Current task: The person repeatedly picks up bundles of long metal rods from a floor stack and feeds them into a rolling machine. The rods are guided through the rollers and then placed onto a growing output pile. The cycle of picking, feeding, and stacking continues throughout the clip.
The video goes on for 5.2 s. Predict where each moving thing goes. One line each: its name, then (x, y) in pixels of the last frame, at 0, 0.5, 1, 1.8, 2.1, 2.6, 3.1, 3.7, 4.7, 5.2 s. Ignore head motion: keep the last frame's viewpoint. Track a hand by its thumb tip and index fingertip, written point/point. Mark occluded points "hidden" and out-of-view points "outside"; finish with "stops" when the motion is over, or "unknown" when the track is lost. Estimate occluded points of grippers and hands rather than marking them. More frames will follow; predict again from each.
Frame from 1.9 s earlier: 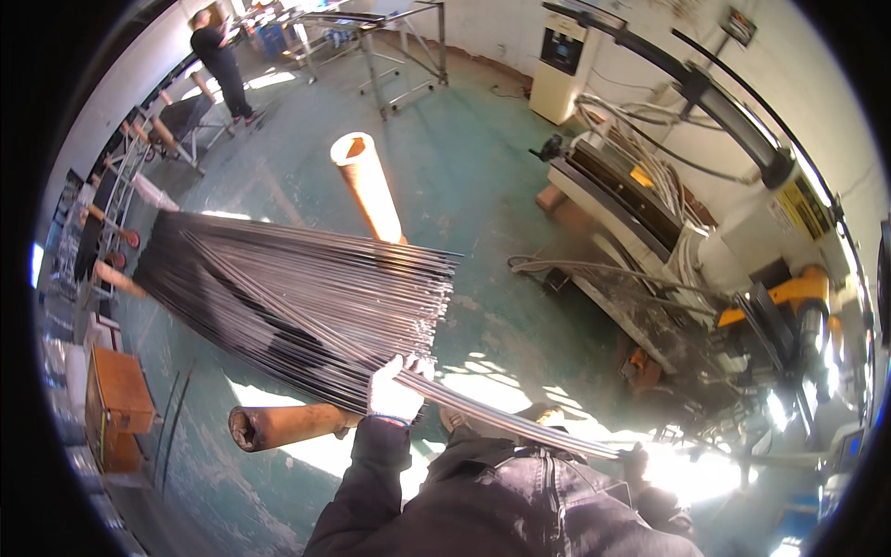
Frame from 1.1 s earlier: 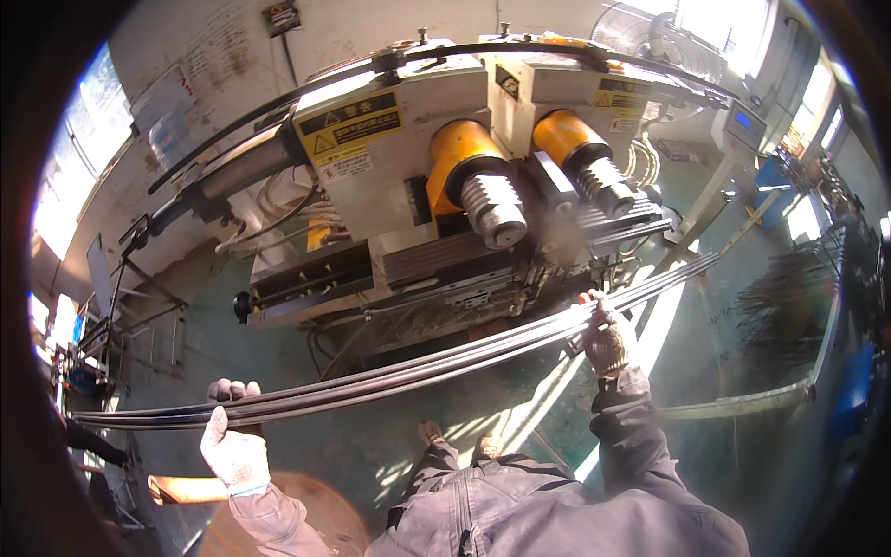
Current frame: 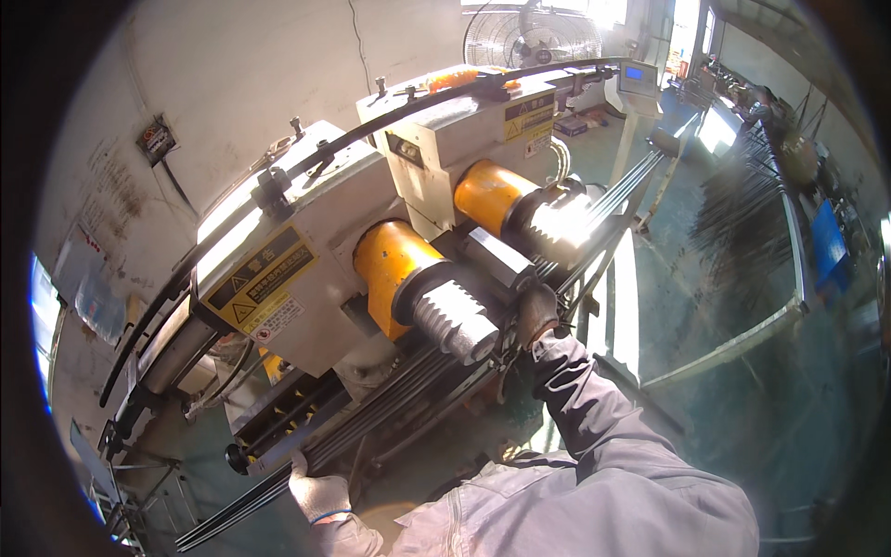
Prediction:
bundle of long dark metal rods: (434, 366) (430, 369) (432, 379) (389, 399) (398, 398) (459, 365) (485, 400) (457, 364) (488, 317) (496, 311)
left hand: (288, 454)/(300, 439) (298, 446)/(308, 431) (272, 474)/(277, 459) (206, 521)/(209, 515) (196, 532)/(195, 524) (193, 542)/(196, 527) (339, 503)/(336, 503) (340, 477)/(331, 463) (195, 460)/(199, 447) (135, 292)/(137, 280)
right hand: (514, 285)/(513, 286) (515, 284)/(510, 292) (567, 353)/(558, 362) (547, 419)/(548, 427) (554, 452)/(558, 458) (528, 446)/(534, 452) (563, 395)/(567, 397) (538, 381)/(537, 388) (509, 284)/(501, 283) (514, 254)/(503, 247)

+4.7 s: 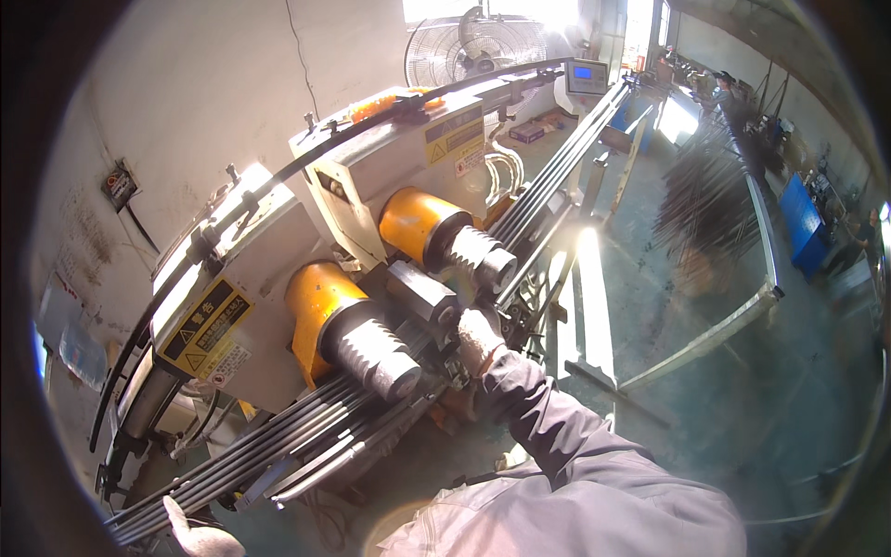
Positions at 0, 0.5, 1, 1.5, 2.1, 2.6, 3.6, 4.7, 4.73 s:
bundle of long dark metal rods: (422, 348) (422, 345) (427, 347) (423, 350) (422, 353) (424, 346) (425, 344) (637, 410) (653, 420)
left hand: (171, 498)/(174, 486) (98, 355)/(99, 342) (198, 187)/(210, 206) (198, 191)/(207, 203) (204, 209)/(213, 198) (194, 220)/(210, 208) (188, 244)/(180, 214) outside outside
right hand: (450, 309)/(443, 309) (445, 281)/(435, 274) (445, 278)/(437, 275) (442, 284)/(435, 278) (438, 289)/(432, 283) (439, 285)/(434, 276) (435, 309)/(434, 294) (610, 358)/(608, 362) (640, 359)/(639, 360)

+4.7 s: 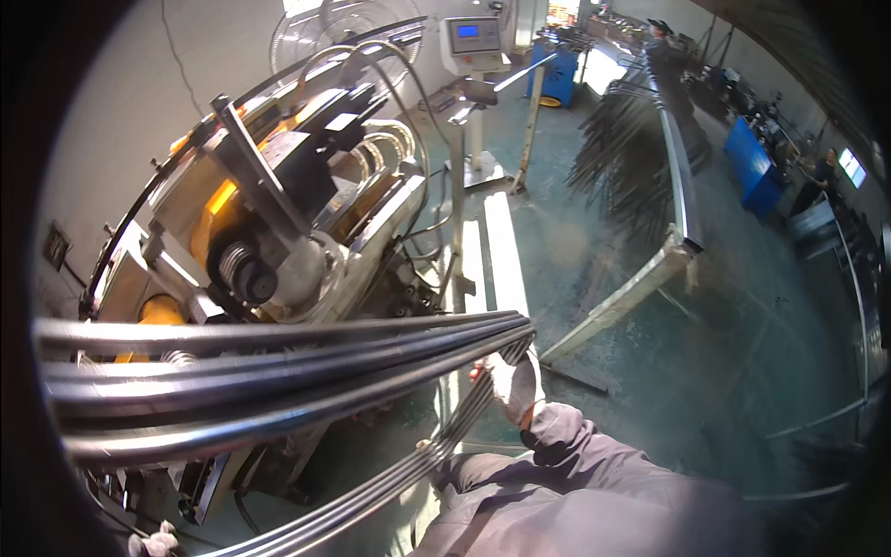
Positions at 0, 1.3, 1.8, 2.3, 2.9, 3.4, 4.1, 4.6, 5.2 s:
left hand: outside/(144, 537) outside unknown
right hand: (479, 350)/(478, 352) (522, 445)/(521, 435) outside outside outside outside outside outside (410, 538)/(408, 532)

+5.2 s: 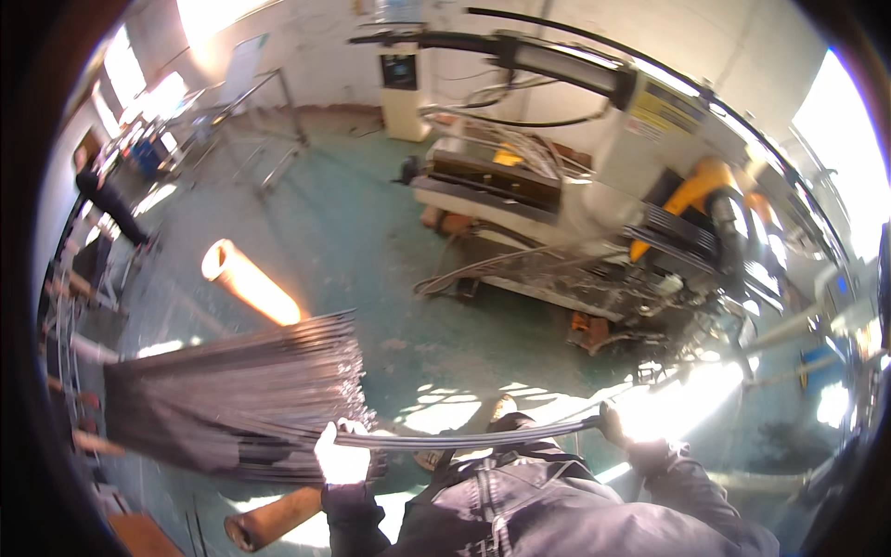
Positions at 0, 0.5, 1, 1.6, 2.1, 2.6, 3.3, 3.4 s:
bundle of long dark metal rods: (383, 443) (620, 336) (689, 266) (664, 252) (662, 248) (658, 250) (672, 243) (674, 243)
left hand: (334, 422)/(342, 429) (444, 268)/(449, 260) (504, 178)/(508, 174) (560, 186)/(568, 195) (509, 155)/(522, 161) (521, 170)/(528, 171) (542, 172)/(548, 175) (547, 174)/(552, 177)
right hand: (594, 423)/(598, 419) (710, 350)/(705, 345) (739, 299)/(747, 293) (713, 287)/(718, 281) (709, 285)/(710, 283) (711, 281)/(708, 281) (739, 271)/(724, 268) (738, 275)/(723, 273)

